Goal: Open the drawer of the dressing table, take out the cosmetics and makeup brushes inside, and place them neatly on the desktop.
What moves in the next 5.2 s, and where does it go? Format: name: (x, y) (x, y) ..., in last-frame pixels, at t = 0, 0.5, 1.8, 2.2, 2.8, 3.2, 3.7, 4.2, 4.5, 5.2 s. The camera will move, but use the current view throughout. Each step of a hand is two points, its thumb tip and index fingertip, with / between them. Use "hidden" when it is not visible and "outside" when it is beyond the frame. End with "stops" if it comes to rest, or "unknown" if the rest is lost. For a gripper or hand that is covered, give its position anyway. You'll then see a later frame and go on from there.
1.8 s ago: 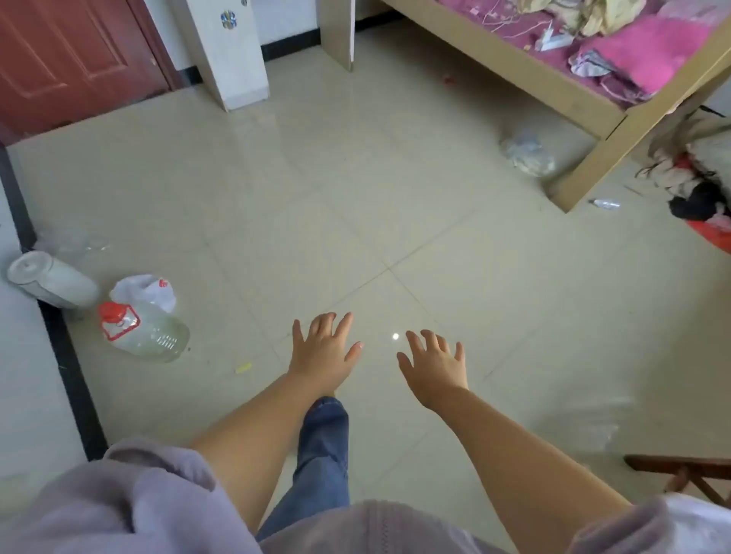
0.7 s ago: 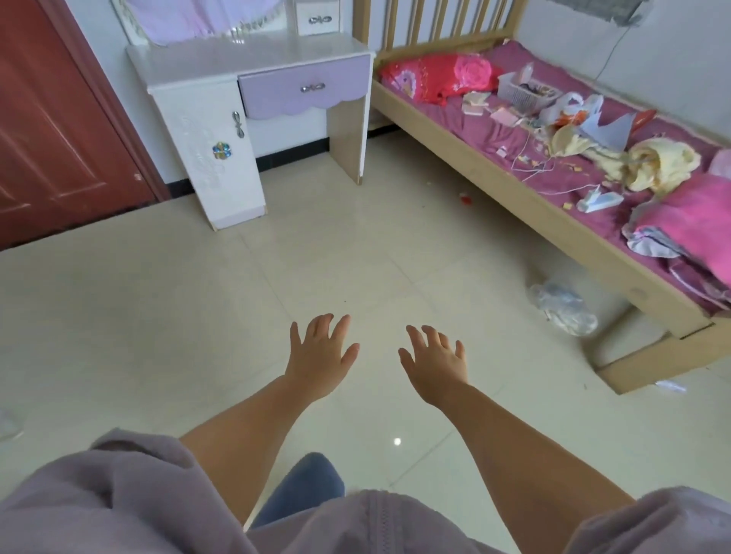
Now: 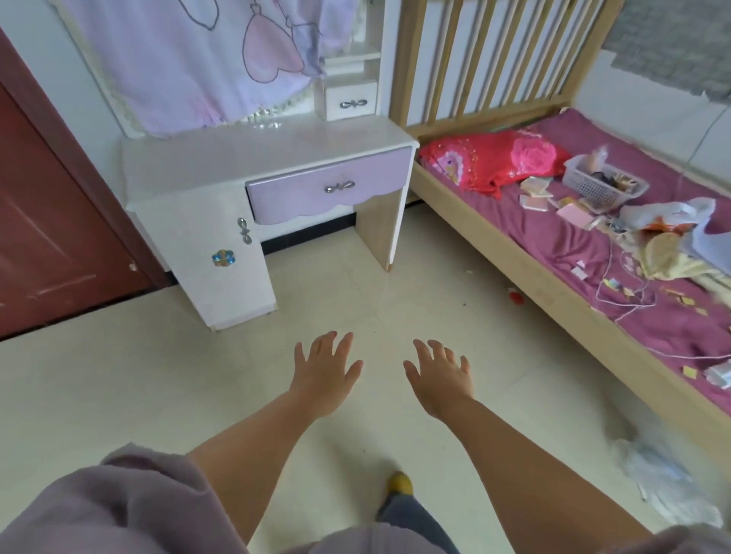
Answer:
wide drawer with lilac front: (331, 186) (331, 186) (341, 183) (349, 190) stops
slim peach makeup tube with brown cap: hidden hidden hidden (372, 185) (372, 185) (372, 185) (374, 199) (356, 136) (347, 142) (347, 134)
silver makeup pen: hidden hidden hidden (374, 189) (374, 189) (374, 189) (375, 193) (367, 131) (350, 139) (351, 133)
left hand: (355, 358)/(347, 330) (360, 225)/(349, 215) (333, 201)/(338, 202) (344, 216)/(350, 216) (357, 216)/(357, 217) (365, 172)/(365, 175) (367, 187)/(363, 184) (348, 124)/(346, 120) (339, 126)/(338, 127) (368, 185)/(366, 184)
right hand: (408, 360)/(417, 338) (404, 223)/(406, 217) (357, 196)/(353, 200) (367, 209)/(365, 213) (368, 212)/(367, 216) (380, 178)/(373, 180) (371, 183)/(367, 181) (362, 119)/(362, 116) (343, 124)/(343, 125) (381, 185)/(373, 185)

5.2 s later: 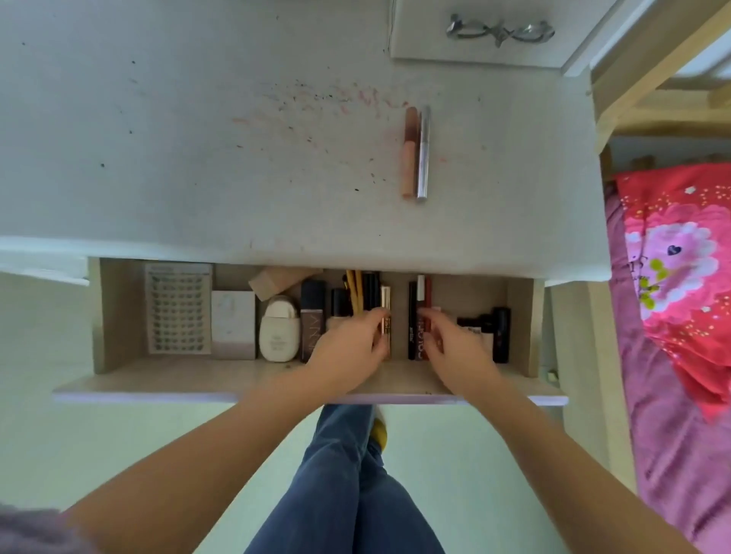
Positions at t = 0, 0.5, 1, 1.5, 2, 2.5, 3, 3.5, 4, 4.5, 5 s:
gold mascara tube: (385, 314) (385, 326) (379, 176) (396, 152) stops
black eyeliner pen: (412, 320) (413, 324) (466, 168) (433, 158) stops
long black makeup brush: (376, 288) (376, 288) (376, 288) (376, 288) (376, 288) (385, 333) (408, 314) (382, 152) stops
dark red lip tint with clear cap: (421, 314) (421, 314) (421, 314) (421, 314) (421, 314) (421, 321) (499, 293) (455, 158) (444, 153) stops
black makeup pencil: hidden hidden hidden hidden hidden hidden hidden (380, 297) (380, 297) (381, 304) (352, 134)
red lip pencil: (428, 297) (428, 297) (428, 297) (428, 297) (428, 297) (428, 297) (428, 297) (428, 297) (428, 297) (424, 324) (481, 167)
left hand: (385, 331)/(392, 308) (384, 306)/(381, 283) (381, 121)/(380, 111) (395, 94)/(385, 87) (376, 312)/(378, 274) (397, 286)/(379, 268) (396, 321)/(395, 311) (378, 128)/(362, 152) (387, 313)/(380, 293) (372, 300)/(363, 307) (356, 95)/(342, 128)
right hand: (422, 332)/(412, 308) (417, 297)/(415, 274) (482, 110)/(475, 103) (457, 114)/(454, 109) (422, 298)/(422, 268) (421, 296)/(420, 265) (512, 265)/(535, 232) (453, 112)/(460, 86) (427, 316)/(433, 313) (422, 297)/(427, 298) (488, 117)/(489, 120)

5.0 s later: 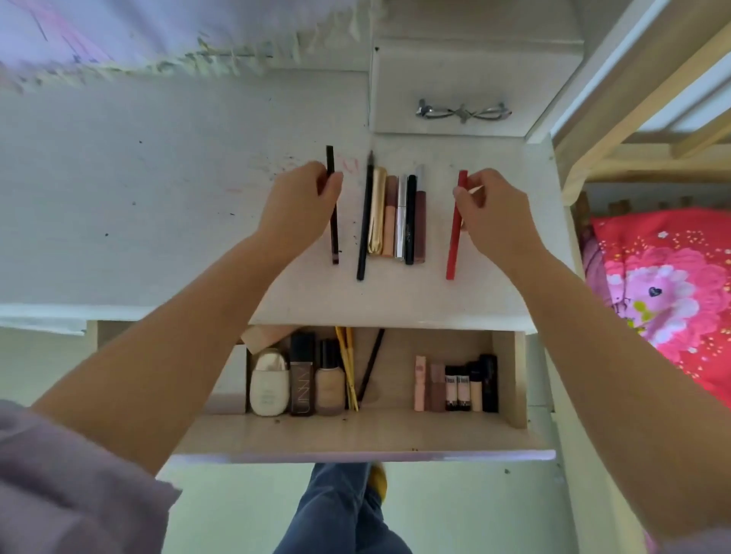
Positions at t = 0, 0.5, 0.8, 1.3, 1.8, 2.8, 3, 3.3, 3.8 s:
black makeup pencil: (332, 206) (361, 208) stops
red lip pencil: (456, 226) (430, 226) stops
black makeup pencil: (371, 363) (371, 363) (371, 363) (383, 381) (344, 208) (356, 207) stops
light pink lip gloss tube: (420, 384) (420, 384) (420, 384) (421, 369) (454, 217) (443, 213) stops
yellow makeup brush with dark angled bristles: hidden hidden hidden hidden hidden (358, 354) (366, 355) (364, 335) (346, 213)
mauve lip gloss bottle: (436, 387) (436, 387) (436, 387) (436, 387) (436, 387) (427, 375) (432, 380) (427, 367) (464, 216)
left hand: (337, 169)/(326, 197) (354, 258)/(353, 281) (381, 357)/(370, 341) (388, 358)/(384, 356) (350, 179)/(340, 179) (350, 350)/(348, 347) (364, 360)/(361, 367) (352, 351)/(354, 355) (349, 201)/(335, 218)
right hand: (458, 184)/(460, 185) (442, 277)/(434, 282) (414, 359)/(424, 365) (418, 347)/(422, 364) (453, 187)/(457, 193) (425, 365)/(431, 356) (431, 363)/(437, 354) (420, 340)/(420, 333) (463, 185)/(470, 186)

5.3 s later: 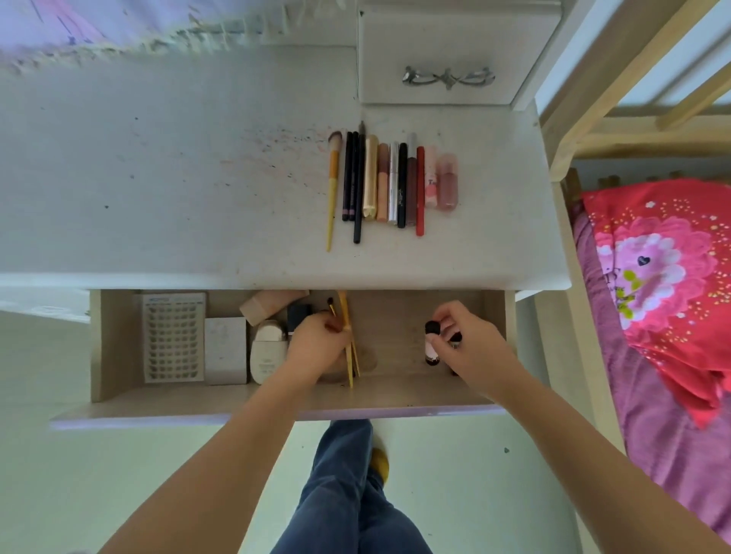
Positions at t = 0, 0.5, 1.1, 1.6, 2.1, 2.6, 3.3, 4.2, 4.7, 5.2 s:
yellow makeup brush with fluffy tan bristles: (347, 337) (347, 214) (322, 184) stops
small white vial with black cap: (432, 343) (479, 183) (464, 182) stops
thin yellow makeup brush: (356, 360) (356, 360) (356, 360) (356, 360) (364, 337) (289, 171) (321, 182) stops
small white vial with black cap: (457, 354) (457, 354) (457, 354) (457, 354) (443, 339) (498, 186) (478, 182) stops
small black brush with gold ferrule: (332, 308) (332, 308) (332, 308) (332, 308) (332, 308) (332, 308) (332, 308) (292, 192) (315, 177) (315, 177)
small beige concealer with black cap: (457, 340) (457, 340) (457, 340) (457, 340) (457, 340) (457, 340) (433, 346) (505, 179) (492, 183) (492, 183)
beige foundation bottle with black cap: (322, 333) (322, 333) (322, 333) (322, 333) (322, 333) (322, 333) (322, 333) (322, 333) (322, 333) (337, 340)
dark navy cosmetic tube: (477, 336) (477, 336) (477, 336) (477, 336) (477, 336) (477, 336) (477, 336) (477, 336) (477, 336) (459, 337)
left hand: (346, 329)/(343, 333) (326, 208)/(329, 214) (326, 180)/(314, 187) (357, 341)/(351, 332) (353, 332)/(354, 333) (290, 174)/(286, 186) (341, 322)/(331, 323) (287, 158)/(293, 162) (306, 154)/(304, 161) (345, 344)/(320, 341)
right hand: (426, 335)/(429, 321) (483, 153)/(491, 153) (467, 154)/(473, 151) (461, 344)/(457, 331) (442, 333)/(452, 320) (493, 159)/(507, 159) (430, 340)/(442, 334) (503, 174)/(511, 175) (524, 200)/(512, 196) (476, 342)/(475, 333)

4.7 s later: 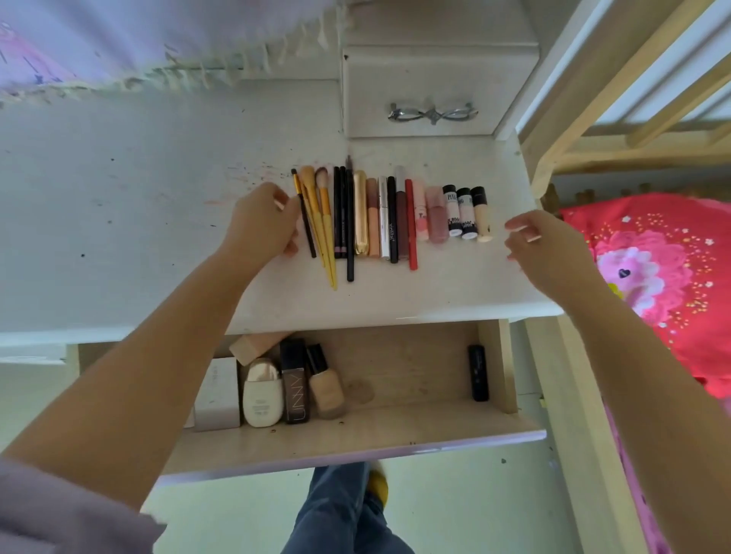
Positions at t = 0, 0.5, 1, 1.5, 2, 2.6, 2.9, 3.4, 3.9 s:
beige foundation bottle with black cap: (324, 384) (335, 378) (360, 384) (286, 90) (323, 96) stops
dark navy cosmetic tube: (479, 372) (460, 374) (442, 375) (500, 213) stops
white oval bottle: (263, 394) (263, 394) (263, 394) (263, 394) (263, 394) (272, 392) (268, 393) (178, 330) (252, 98)
dark rectangular foundation bottle: (295, 380) (295, 380) (295, 380) (295, 380) (295, 380) (294, 380) (294, 380) (251, 327) (281, 98)
left hand: (294, 193)/(292, 198) (342, 379)/(316, 376) (376, 407)/(364, 370) (302, 115)/(294, 94) (317, 133)/(290, 100) (265, 384)/(251, 369) (272, 387)/(253, 368) (185, 335)/(179, 319) (258, 111)/(253, 93)
right hand: (514, 232)/(502, 226) (472, 367)/(471, 357) (441, 373)/(444, 371) (502, 204)/(505, 217) (520, 207)/(510, 207) (289, 368)/(305, 362) (281, 367)/(312, 353) (260, 330)/(263, 303) (285, 110)/(307, 88)

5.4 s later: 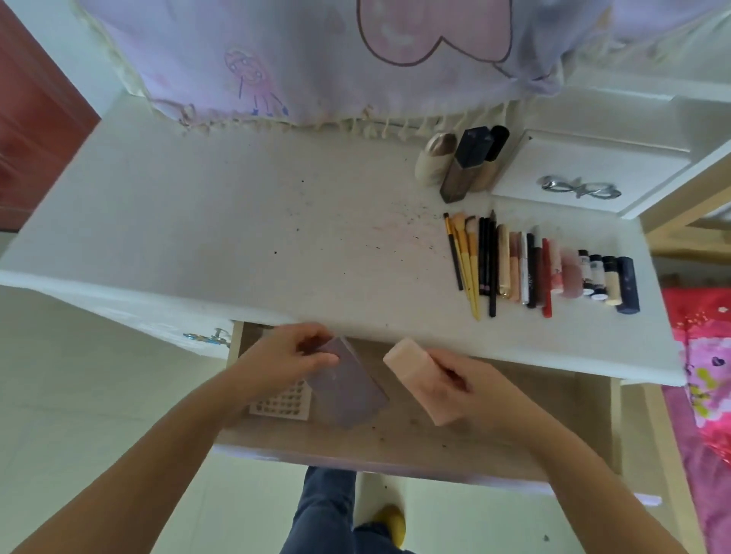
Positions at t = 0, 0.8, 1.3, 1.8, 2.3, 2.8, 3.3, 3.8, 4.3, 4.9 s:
wide drawer with lilac front: (423, 417) (423, 417) (423, 417) (423, 417) (423, 417) (423, 417) (423, 417) (430, 410) (431, 408) (430, 360)
rectangular metallic compact: (345, 383) (396, 240) stops
flat peach squeeze tube: (425, 382) (400, 205) (409, 206) stops
false eyelash tray: (283, 400) (288, 382) (290, 372) (296, 378) (329, 252) (338, 173) stops
left hand: (338, 356)/(341, 351) (375, 226)/(360, 210) (271, 381)/(274, 347) (293, 377)/(283, 345) (287, 236)/(293, 207) (315, 173)/(304, 169) (315, 273)/(321, 259) (297, 439)/(295, 435) (288, 391)/(272, 404) (314, 301)/(313, 313)
right hand: (416, 382)/(404, 358) (412, 197)/(407, 179) (326, 391)/(325, 384) (313, 373)/(306, 379) (367, 244)/(361, 227) (351, 186)/(354, 177) (436, 289)/(412, 280) (520, 467)/(517, 475) (538, 456)/(525, 446) (529, 377)/(525, 358)

